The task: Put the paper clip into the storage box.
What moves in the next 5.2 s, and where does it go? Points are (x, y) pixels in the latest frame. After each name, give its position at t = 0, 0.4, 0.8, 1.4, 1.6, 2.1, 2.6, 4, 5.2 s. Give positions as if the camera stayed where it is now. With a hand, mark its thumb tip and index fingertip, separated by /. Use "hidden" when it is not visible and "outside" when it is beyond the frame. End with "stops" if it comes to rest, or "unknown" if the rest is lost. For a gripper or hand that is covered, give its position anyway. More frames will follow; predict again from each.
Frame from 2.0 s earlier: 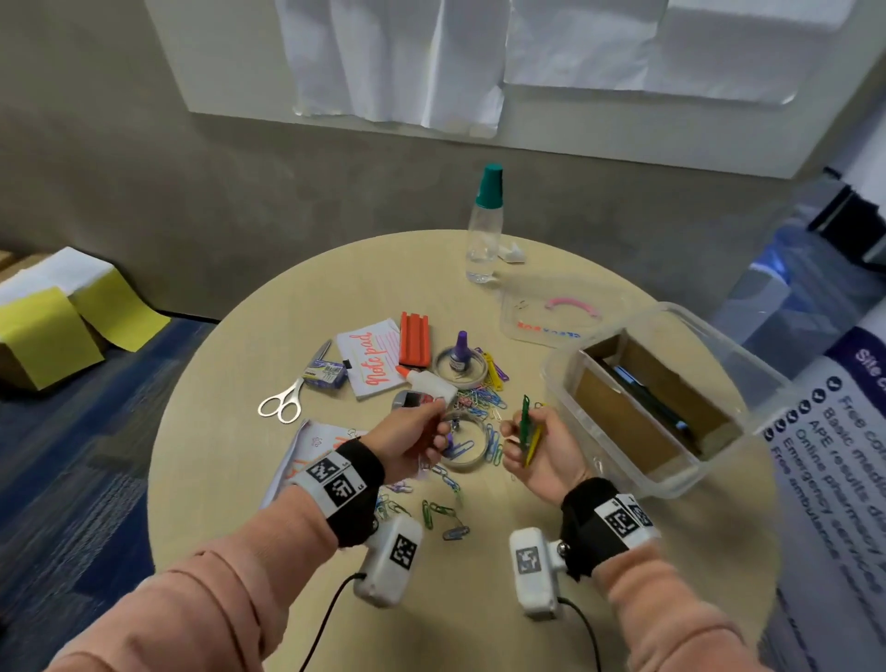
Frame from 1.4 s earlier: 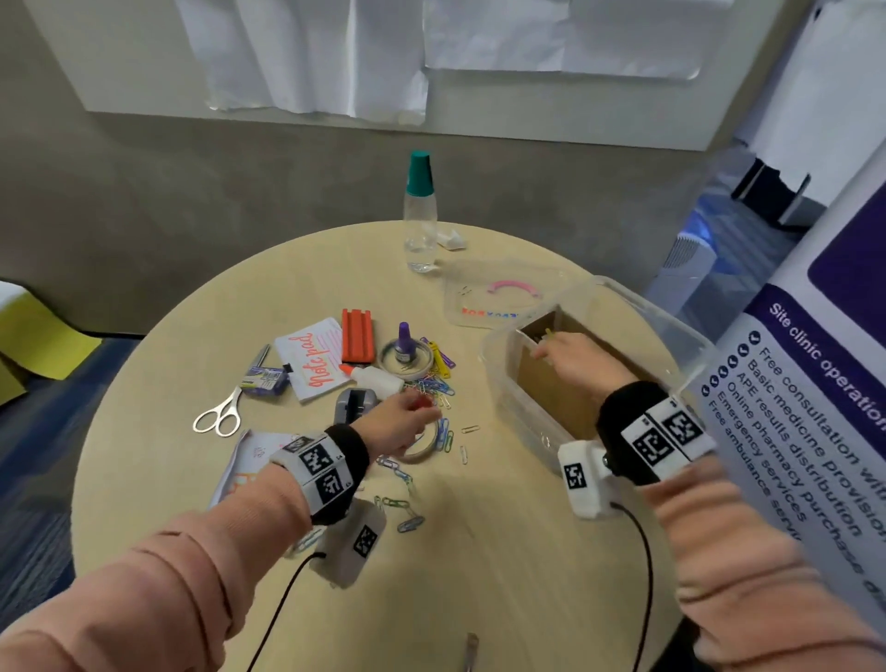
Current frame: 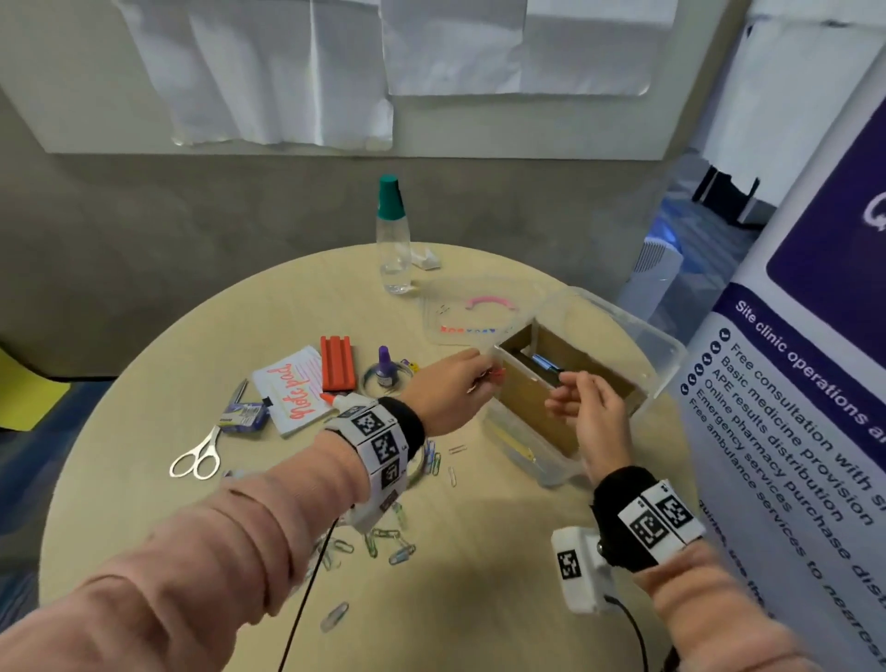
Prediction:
large yellow clip: (410, 369) (410, 369) (410, 369) (410, 369) (410, 369) hidden hidden (440, 422) (537, 329)
large purple clip: (424, 381) (424, 381) (424, 381) (424, 381) (424, 381) (424, 381) (426, 408) hidden (516, 349)
left hand: (492, 377)/(497, 375) (549, 398)/(550, 391) (520, 365)/(540, 366) (305, 465)/(323, 463) (281, 497)/(291, 488) (278, 515)/(283, 509) (265, 485)/(270, 465) (251, 489)/(257, 492) (326, 497)/(323, 493)
right hand: (580, 372)/(558, 377) (601, 377)/(577, 377) (576, 374)/(555, 379) (434, 381)/(426, 375) (436, 372)/(436, 368) (428, 401)/(435, 399) (447, 418)/(452, 420) (424, 392)/(431, 408) (521, 336)/(525, 364)

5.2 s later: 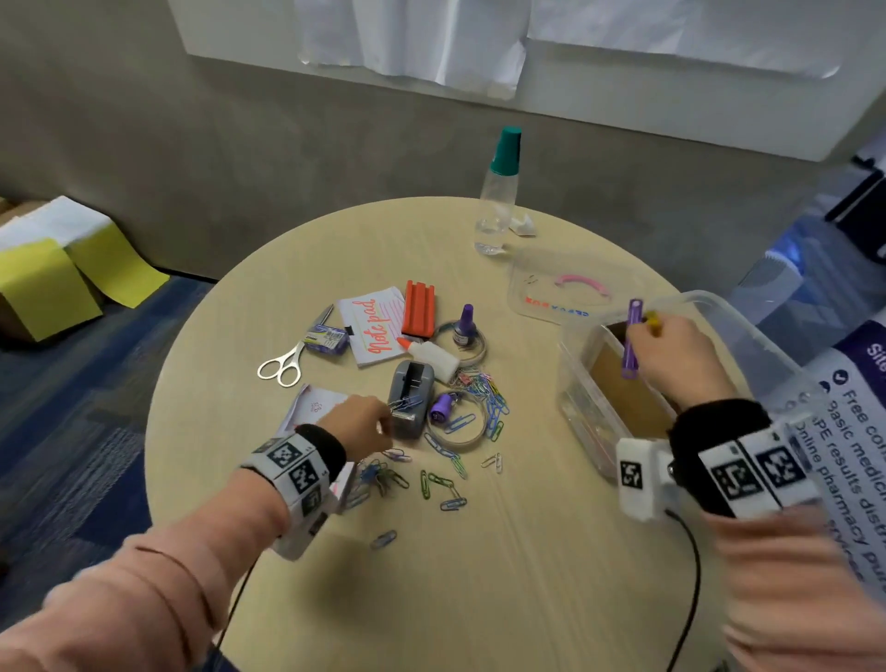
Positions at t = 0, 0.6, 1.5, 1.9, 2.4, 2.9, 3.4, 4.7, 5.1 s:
small bunch of paper clips: hidden hidden (407, 438) (415, 422) (469, 380) hidden hidden hidden hidden
left hand: (392, 433)/(389, 429) (367, 469)/(370, 454) (412, 433)/(397, 453) (419, 408)/(417, 423) (479, 361)/(479, 375) (637, 346)/(640, 364) (515, 363)/(527, 360) (367, 421)/(374, 430) (397, 480)/(383, 473)
right hand: (634, 325)/(632, 355) (615, 377)/(628, 377) (444, 505)/(442, 468) (447, 489)/(448, 483) (570, 409)/(573, 409) (671, 400)/(661, 397) (658, 408)/(654, 400) (479, 437)/(479, 445) (462, 464)/(464, 471)

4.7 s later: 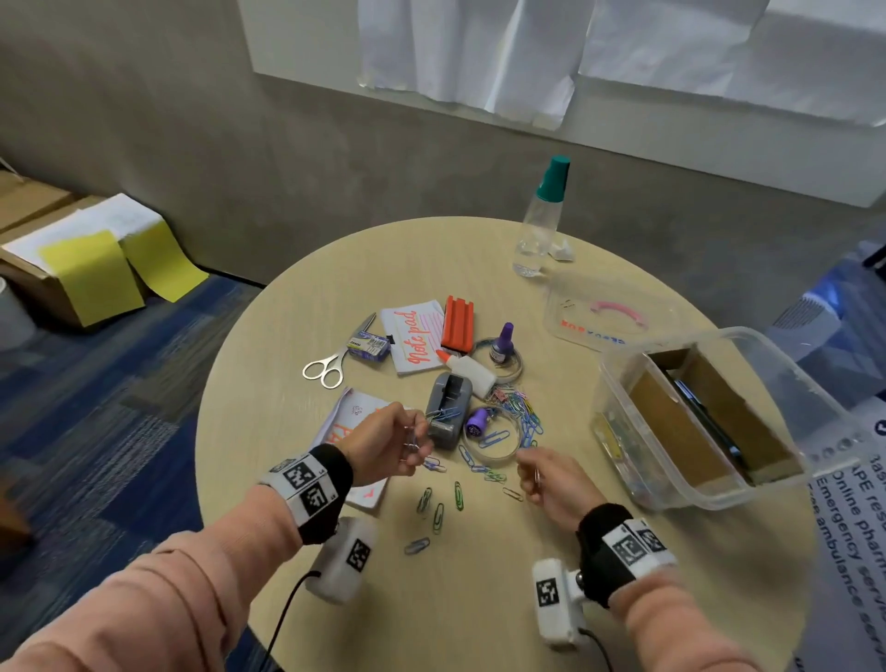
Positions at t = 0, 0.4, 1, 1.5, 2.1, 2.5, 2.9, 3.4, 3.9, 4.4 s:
bunch of pale paper clips: (413, 439) hidden hidden hidden hidden hidden (425, 422) (528, 410) (650, 395) hidden
bunch of blue and green paper clips: hidden hidden (547, 478) (530, 489) (541, 498) (548, 505) (538, 500) (526, 493) (722, 439) hidden
left hand: (411, 427)/(419, 436) (431, 489)/(417, 480) (447, 444)/(452, 465) (420, 408)/(421, 429) (442, 460)/(437, 451) (421, 423)/(426, 440) (420, 406)/(419, 426) (475, 374)/(472, 396) (675, 364)/(675, 381) (627, 349)/(629, 361)
right hand: (515, 453)/(515, 461) (495, 479)/(496, 486) (543, 485)/(539, 482) (526, 471)/(518, 485) (507, 507)/(516, 510) (528, 485)/(540, 491) (466, 469)/(474, 492) (512, 478)/(523, 486) (717, 418)/(708, 404) (681, 416)/(668, 420)

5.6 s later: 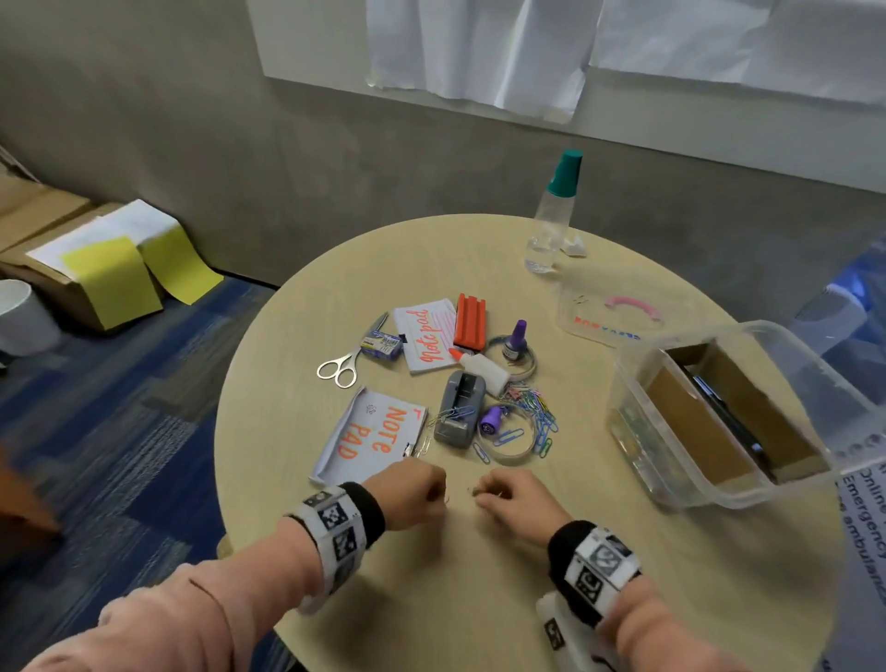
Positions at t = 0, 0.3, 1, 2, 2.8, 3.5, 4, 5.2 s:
bunch of mixed paper clips: hidden (412, 428) hidden (454, 396) hidden hidden hidden hidden
bunch of blue and green paper clips: hidden (530, 474) hidden hidden hidden hidden (586, 468) hidden
left hand: (441, 493)/(436, 498) (417, 417)/(419, 429) (449, 410)/(428, 399) (443, 398)/(466, 396) (453, 381)/(450, 402) (406, 466)/(396, 434) (419, 446)/(412, 444) (435, 443)/(422, 451)
right hand: (478, 496)/(470, 494) (516, 447)/(519, 457) (482, 478)/(488, 485) (503, 437)/(493, 454) (506, 433)/(515, 450) (495, 452)/(495, 450) (572, 447)/(582, 470) (536, 452)/(552, 453)

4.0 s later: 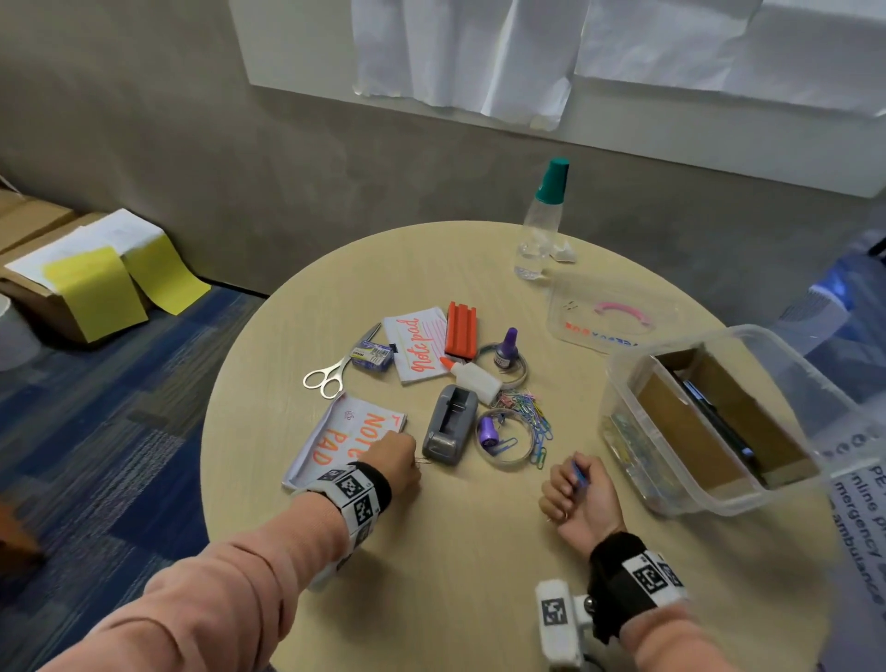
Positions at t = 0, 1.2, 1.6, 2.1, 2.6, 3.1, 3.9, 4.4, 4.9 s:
bunch of blue and green paper clips: (580, 478) hidden hidden (624, 522) (625, 497) hidden hidden hidden hidden
left hand: (411, 458)/(404, 456) (428, 455)/(415, 463) (500, 405)/(502, 422) (549, 466)/(551, 458) (505, 513)/(495, 499) (588, 366)/(593, 372) (634, 351)/(656, 355) (477, 398)/(487, 400) (507, 378)/(514, 381)
right hand: (566, 456)/(576, 480) (530, 461)/(546, 461) (547, 479)/(554, 479) (608, 500)/(619, 509) (609, 449)/(626, 480) (654, 370)/(627, 383) (739, 427)/(706, 423) (553, 418)/(545, 420) (536, 407)/(536, 414)

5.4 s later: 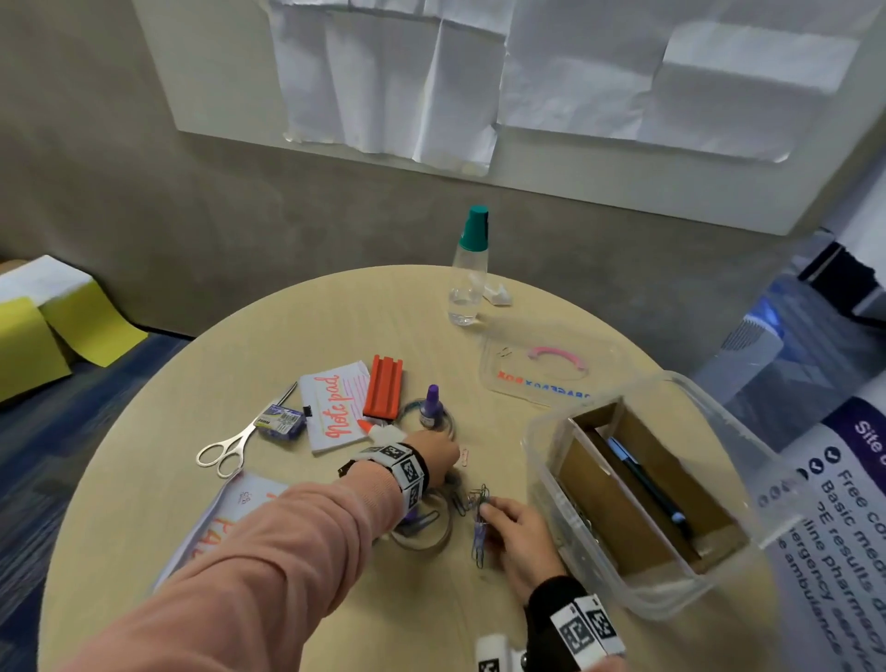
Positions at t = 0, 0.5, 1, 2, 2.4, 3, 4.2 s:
bunch of mostly blue paper clips: (479, 524) (484, 519) (498, 544) (525, 574) (536, 588) (523, 610) hidden
left hand: (438, 463)/(436, 461) (441, 435)/(443, 442) (416, 463)/(431, 453) (454, 499)/(450, 485) (455, 520)/(449, 498) (465, 537)/(464, 524) (607, 407)/(584, 425)
right hand: (480, 510)/(473, 506) (488, 519)/(474, 511) (490, 515)/(489, 528) (473, 582)/(488, 595) (520, 563)/(530, 581) (499, 568)/(498, 584) (617, 585)/(593, 586)

